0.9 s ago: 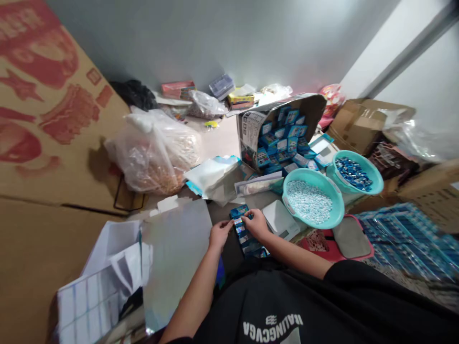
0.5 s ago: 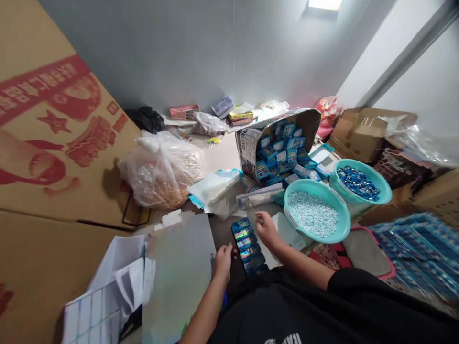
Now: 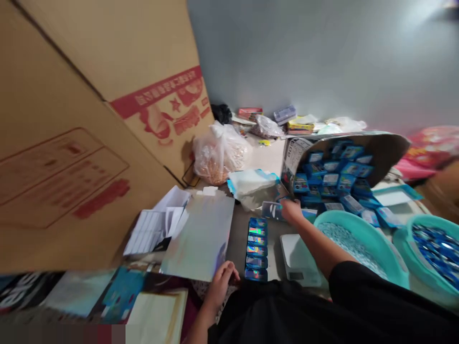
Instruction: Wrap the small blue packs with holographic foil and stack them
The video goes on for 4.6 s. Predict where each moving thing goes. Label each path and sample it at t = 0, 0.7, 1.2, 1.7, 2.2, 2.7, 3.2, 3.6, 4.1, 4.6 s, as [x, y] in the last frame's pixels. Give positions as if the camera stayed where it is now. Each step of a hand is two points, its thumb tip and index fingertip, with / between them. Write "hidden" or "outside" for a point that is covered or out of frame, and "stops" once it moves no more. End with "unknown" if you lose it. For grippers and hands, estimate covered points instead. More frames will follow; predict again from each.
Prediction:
long black and white packaging card: [278, 210] [306, 269] [289, 263] [285, 245] [289, 236] [294, 247] [327, 250] [314, 270] [311, 277] [316, 291]
left hand: [234, 262]/[236, 276] [278, 295]/[280, 271] [298, 291]/[293, 269] [272, 257]/[264, 260] [290, 241]/[284, 233] [299, 238]/[298, 242] [292, 238]/[294, 218] [305, 265]/[305, 261] [311, 284]/[311, 270] [307, 293]/[309, 277]
right hand: [283, 208]/[279, 205] [314, 288]/[288, 239] [315, 261]/[295, 242] [307, 245]/[288, 232] [301, 237]/[291, 227] [315, 249]/[311, 221] [318, 239]/[315, 239] [325, 263]/[326, 269] [315, 273]/[313, 275] [323, 281]/[322, 285]

